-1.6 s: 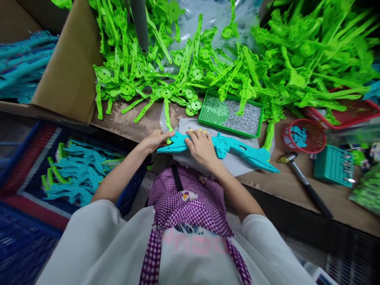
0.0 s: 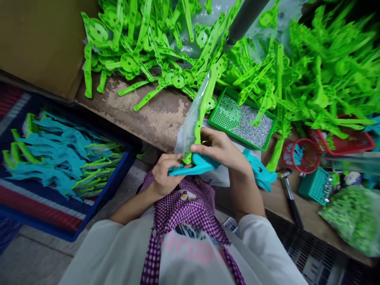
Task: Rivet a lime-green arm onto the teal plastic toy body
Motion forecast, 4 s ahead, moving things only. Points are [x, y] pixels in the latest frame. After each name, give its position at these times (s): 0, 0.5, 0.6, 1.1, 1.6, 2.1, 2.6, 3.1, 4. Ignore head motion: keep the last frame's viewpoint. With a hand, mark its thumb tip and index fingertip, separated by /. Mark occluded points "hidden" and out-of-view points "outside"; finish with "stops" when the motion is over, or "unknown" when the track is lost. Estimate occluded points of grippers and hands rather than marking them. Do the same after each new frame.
grey electric screwdriver: [246, 17] [246, 17] [246, 17] [246, 17] [246, 17] [246, 17] [246, 17] [246, 17] [292, 77]
teal plastic toy body: [229, 161] [225, 155] [226, 155] [230, 155] [233, 158] [234, 158] [233, 155] [231, 154] [233, 151]
lime-green arm with clear blade: [199, 111] [188, 105] [181, 106] [181, 107] [177, 109] stops
left hand: [189, 167]/[179, 164] [187, 127]/[184, 124] [186, 126]/[180, 124] [186, 123]/[183, 121] [189, 142]/[183, 139] [189, 146]/[186, 140] [192, 137]/[187, 136] [191, 138]/[186, 135] [189, 132]/[183, 132]
right hand: [186, 147]/[198, 145] [180, 129]/[183, 128] [184, 131]/[184, 124] [190, 139]/[194, 139] [203, 148]/[198, 144] [194, 149]/[191, 143] [193, 142]/[193, 142] [258, 56]/[268, 23] [291, 77]/[254, 75]

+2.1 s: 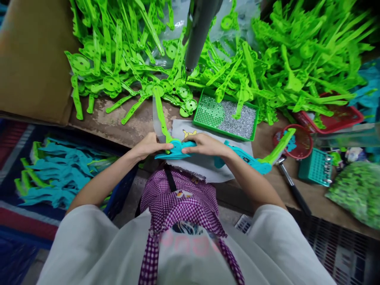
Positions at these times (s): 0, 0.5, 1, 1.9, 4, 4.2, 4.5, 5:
grey electric screwdriver: [199, 30] [199, 30] [199, 30] [254, 72] hidden [214, 98] [274, 100] [256, 75]
left hand: [174, 149]/[172, 144] [176, 140]/[173, 140] [176, 141]/[172, 139] [174, 136]/[170, 137] [175, 137]/[172, 136] [175, 135]/[172, 136] [167, 148]/[161, 132] [162, 149]/[163, 146]
right hand: [180, 151]/[179, 145] [177, 145]/[180, 145] [198, 66]/[208, 37] [248, 73]/[224, 75] unknown

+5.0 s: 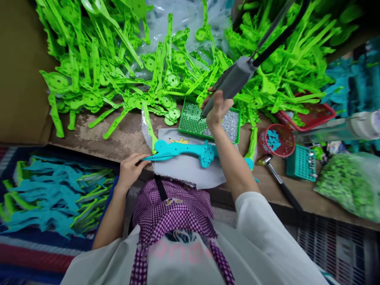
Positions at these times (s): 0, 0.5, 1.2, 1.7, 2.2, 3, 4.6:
grey electric screwdriver: [230, 83] [233, 85] [212, 132] [166, 141] [195, 130] [234, 87] [196, 124]
left hand: [149, 160]/[150, 157] [148, 158]/[148, 155] [146, 157]/[147, 155] [145, 157]/[147, 155] [145, 157]/[146, 154] [146, 155]/[143, 153] [174, 158]/[174, 147]
right hand: [219, 90]/[207, 94] [222, 92]/[210, 94] [189, 152]/[163, 132] [150, 166]/[145, 154] [178, 150]/[159, 135] [222, 94]/[208, 97] [188, 138]/[178, 133]

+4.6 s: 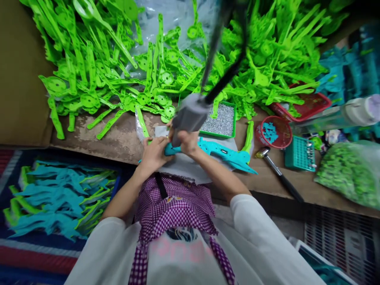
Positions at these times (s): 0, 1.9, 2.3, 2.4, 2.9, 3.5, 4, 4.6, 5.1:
grey electric screwdriver: [189, 117] [206, 122] [201, 126] [233, 105] [219, 77] [284, 104] [234, 120] [238, 118] [261, 119]
left hand: [172, 154]/[171, 143] [183, 149]/[181, 144] [183, 150]/[182, 144] [183, 150]/[183, 144] [185, 150]/[185, 143] [188, 153]/[190, 145] [191, 153]/[194, 146] [192, 154]/[195, 146] [197, 148]/[199, 144]
right hand: [181, 131]/[173, 128] [187, 139]/[183, 135] [194, 130]/[186, 125] [211, 116]/[197, 110] [205, 86]/[199, 90] [252, 112]/[227, 106] [225, 131]/[208, 130] [230, 131]/[209, 127] [245, 133]/[210, 118]

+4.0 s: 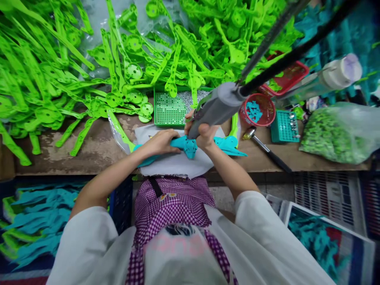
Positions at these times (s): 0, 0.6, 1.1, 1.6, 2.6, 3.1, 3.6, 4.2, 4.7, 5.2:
grey electric screwdriver: [215, 108] [218, 105] [241, 103] [270, 104] [239, 119] [216, 94] [212, 56] [79, 13] stops
teal plastic toy body: [189, 146] [190, 145] [190, 146] [191, 144] [190, 143] [178, 149] [180, 151] [177, 150] stops
lime-green arm with clear blade: [119, 131] [119, 131] [119, 131] [119, 131] [119, 131] [109, 135] [86, 142] [98, 137] [107, 136] [106, 137]
left hand: [179, 150]/[181, 142] [180, 151]/[182, 142] [183, 144]/[185, 139] [183, 149]/[185, 135] [182, 149]/[184, 138] [171, 157]/[175, 136] [170, 157]/[181, 144] [172, 159]/[176, 140] stops
right hand: [203, 126]/[188, 126] [209, 126]/[189, 121] [222, 126]/[187, 113] [242, 127]/[197, 111] [230, 130]/[210, 126] [226, 120]/[214, 106] [221, 108]/[226, 79] [196, 145]/[196, 145] [255, 106]/[255, 104] [258, 104]/[255, 103]

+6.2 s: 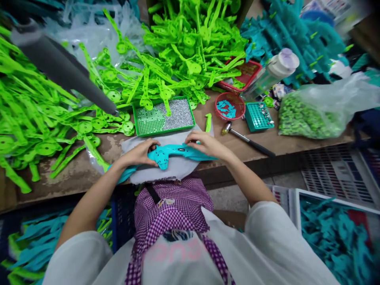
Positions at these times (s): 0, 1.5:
right hand: [187, 144]/[185, 145] [179, 151]/[174, 144]

